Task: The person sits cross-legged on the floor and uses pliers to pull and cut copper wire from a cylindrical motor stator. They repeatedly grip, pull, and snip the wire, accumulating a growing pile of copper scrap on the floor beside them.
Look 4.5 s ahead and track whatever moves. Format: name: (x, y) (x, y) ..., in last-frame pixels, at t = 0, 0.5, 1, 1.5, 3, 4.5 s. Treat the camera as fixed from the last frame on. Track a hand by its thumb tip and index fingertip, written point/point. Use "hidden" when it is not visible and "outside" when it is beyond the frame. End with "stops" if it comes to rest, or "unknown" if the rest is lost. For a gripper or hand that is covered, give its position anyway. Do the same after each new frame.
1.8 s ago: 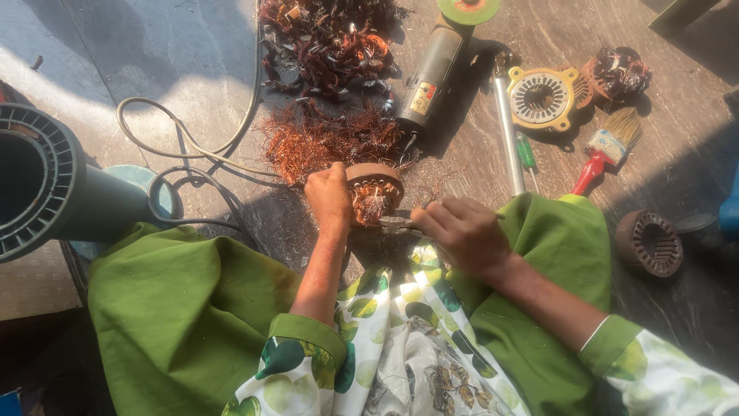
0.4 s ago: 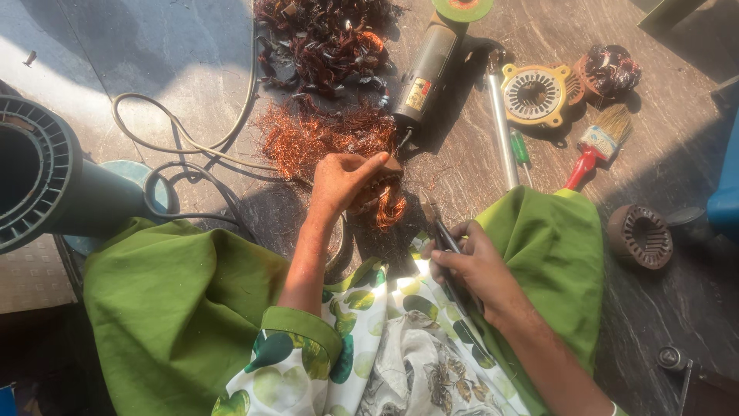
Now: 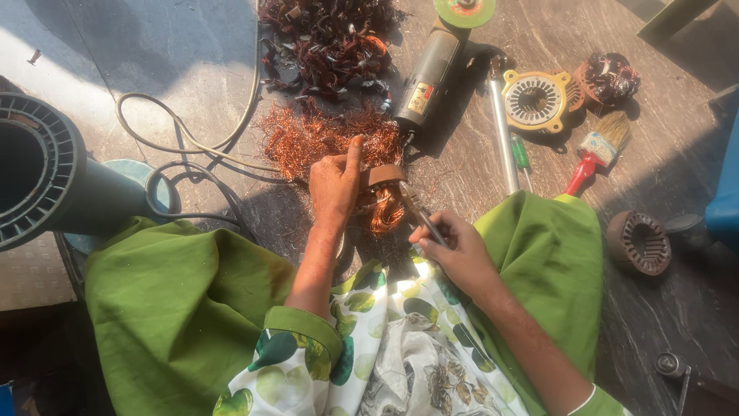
black-handled pliers: (425, 223) (417, 238) (419, 228) (423, 224) (407, 225) (427, 198)
left hand: (360, 136)/(361, 164) (367, 142)/(369, 171) (372, 143)/(364, 180) (384, 157)/(376, 172) (367, 152)/(365, 175) (379, 153)/(379, 166)
right hand: (420, 240)/(422, 234) (434, 268)/(407, 246) (436, 243)/(415, 241) (428, 227)/(430, 251) (415, 235)/(409, 247) (425, 212)/(441, 194)

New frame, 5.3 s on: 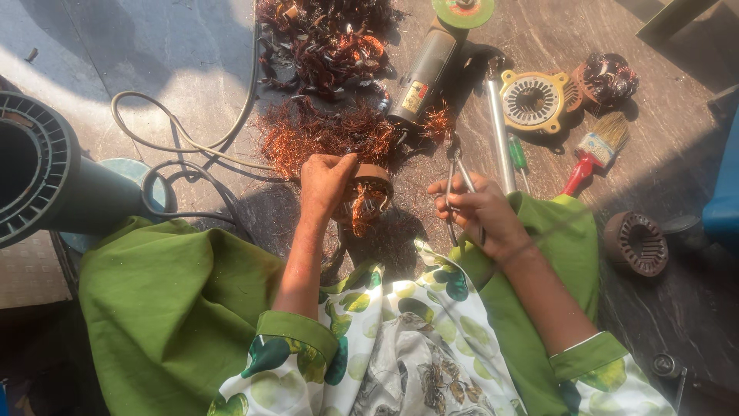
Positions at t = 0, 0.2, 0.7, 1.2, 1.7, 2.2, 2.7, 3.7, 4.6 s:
black-handled pliers: (457, 179) (435, 176) (456, 191) (427, 227) (409, 228) (404, 223) (412, 220) (426, 236) (447, 207)
small clump of copper wire: (436, 122) (405, 139) (416, 208) stops
small clump of copper wire: hidden hidden hidden hidden hidden hidden (367, 223) (373, 235) (409, 186)
left hand: (356, 149)/(357, 166) (363, 147)/(359, 166) (375, 160)/(368, 171) (373, 152)/(367, 172) (376, 153)/(372, 171) (378, 152)/(369, 165) (380, 155)/(376, 163) (339, 141)/(346, 162) (354, 154)/(359, 169)
right hand: (450, 195)/(450, 184) (446, 190)/(424, 175) (463, 204)/(441, 191) (440, 257)/(409, 235) (429, 260)/(404, 243) (412, 242)/(406, 244) (408, 227)/(415, 245) (435, 230)/(440, 224) (452, 214)/(439, 200)

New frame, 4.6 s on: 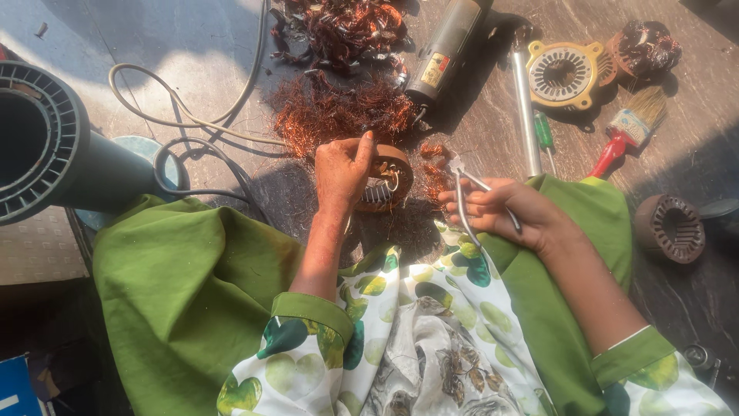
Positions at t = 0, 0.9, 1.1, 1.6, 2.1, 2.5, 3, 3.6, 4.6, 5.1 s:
rusty ring stator with copper windings: (383, 178) (386, 179) (387, 180) (385, 180) (386, 182) (380, 181) (360, 167) (374, 176) stops
black-handled pliers: (466, 188) (464, 187) (464, 188) (424, 219) (425, 221) (425, 223) (432, 244) (457, 200) (419, 218) (495, 197)
left hand: (369, 131)/(374, 149) (376, 134)/(378, 146) (375, 135)/(379, 151) (374, 134)/(378, 148) (380, 140)/(381, 149) (365, 133)/(368, 148) (333, 122)/(342, 147) (354, 130)/(362, 150) (353, 131)/(360, 151) (346, 129)/(355, 148)
right hand: (472, 196)/(458, 181) (488, 205)/(451, 191) (482, 214)/(447, 197) (458, 241)/(414, 230) (447, 223)/(425, 228) (425, 234)/(427, 249) (434, 270)/(453, 259) (473, 216)/(446, 200) (444, 229)/(409, 224) (521, 205)/(500, 232)

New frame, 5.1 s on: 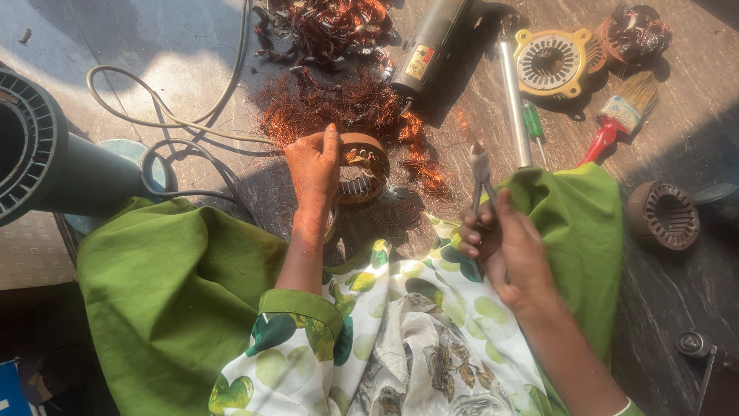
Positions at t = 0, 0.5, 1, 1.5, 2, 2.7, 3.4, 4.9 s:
rusty ring stator with copper windings: (359, 169) (365, 174) (366, 175) (366, 174) (368, 176) (375, 183) (370, 179) (371, 172)
black-handled pliers: (483, 187) (447, 195) (413, 224) (394, 234) (414, 223) (406, 250) (416, 232) (384, 215)
left hand: (332, 124)/(343, 143) (347, 130)/(355, 147) (349, 132)/(354, 150) (347, 133)/(354, 149) (352, 133)/(356, 151) (374, 146)/(370, 156) (355, 140)/(362, 157) (355, 134)/(360, 152)
right hand: (509, 195)/(490, 223) (462, 200)/(434, 204) (437, 269)/(399, 233) (422, 276)/(384, 245) (431, 251)/(407, 229) (416, 304)/(401, 283) (425, 281)/(416, 264) (408, 234)/(374, 220)

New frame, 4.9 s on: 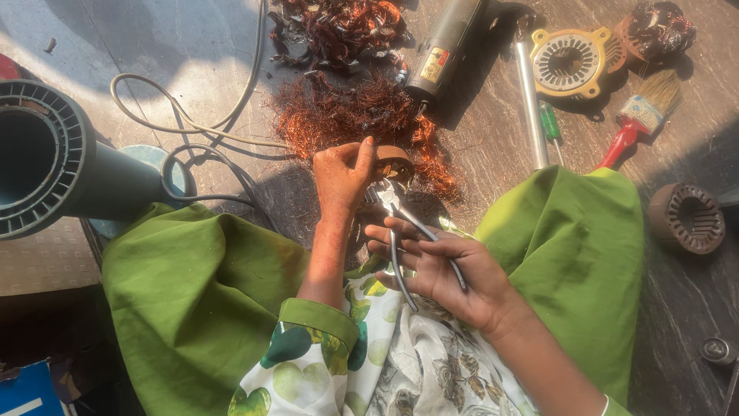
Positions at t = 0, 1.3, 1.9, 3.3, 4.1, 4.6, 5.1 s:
rusty ring stator with copper windings: (385, 176) (369, 166) (365, 164) (382, 183) stops
black-handled pliers: (398, 221) (417, 273) (511, 216) (423, 211) stops
left hand: (369, 138)/(374, 156) (350, 124)/(354, 131) (348, 125)/(354, 140) (378, 150)/(379, 159) (385, 151)/(383, 157) stops
right hand: (423, 240)/(388, 225) (421, 306)/(419, 321) (532, 260)/(502, 245) (437, 235)/(418, 232) (439, 223)/(427, 230) (437, 235)/(422, 233) (440, 237)/(423, 231)

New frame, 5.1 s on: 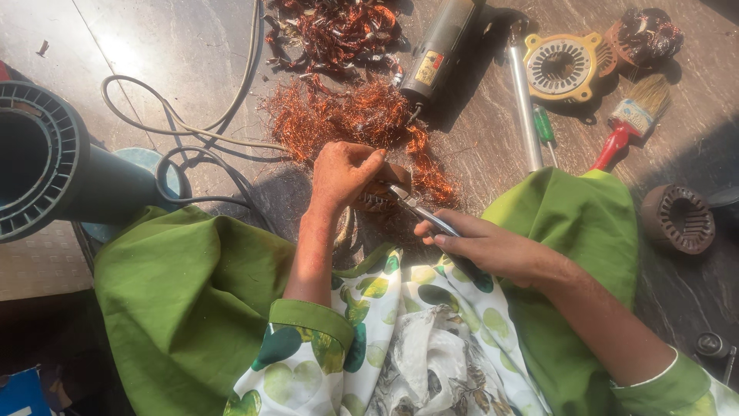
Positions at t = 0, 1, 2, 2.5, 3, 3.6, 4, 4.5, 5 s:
rusty ring stator with copper windings: (381, 186) (385, 186) (388, 204) (377, 181) (364, 175) (369, 180) stops
black-handled pliers: (423, 213) (431, 204) (429, 180) (418, 219) (423, 255) (411, 244) (406, 255) (390, 261) (407, 236)
left hand: (381, 154)/(379, 160) (388, 153)/(386, 156) (384, 151)/(393, 174) (357, 140)/(361, 151) (345, 131)/(349, 147) (365, 147)/(358, 163) (364, 147)/(360, 158) (362, 139)/(360, 162) (367, 137)/(362, 167)
right hand: (438, 240)/(420, 233) (433, 217)/(429, 205) (454, 176)/(433, 163) (454, 238)/(431, 205) (422, 292)/(426, 255) (413, 289)/(394, 265) (415, 300)/(389, 269) (403, 312)/(378, 273) (421, 277)/(396, 248)

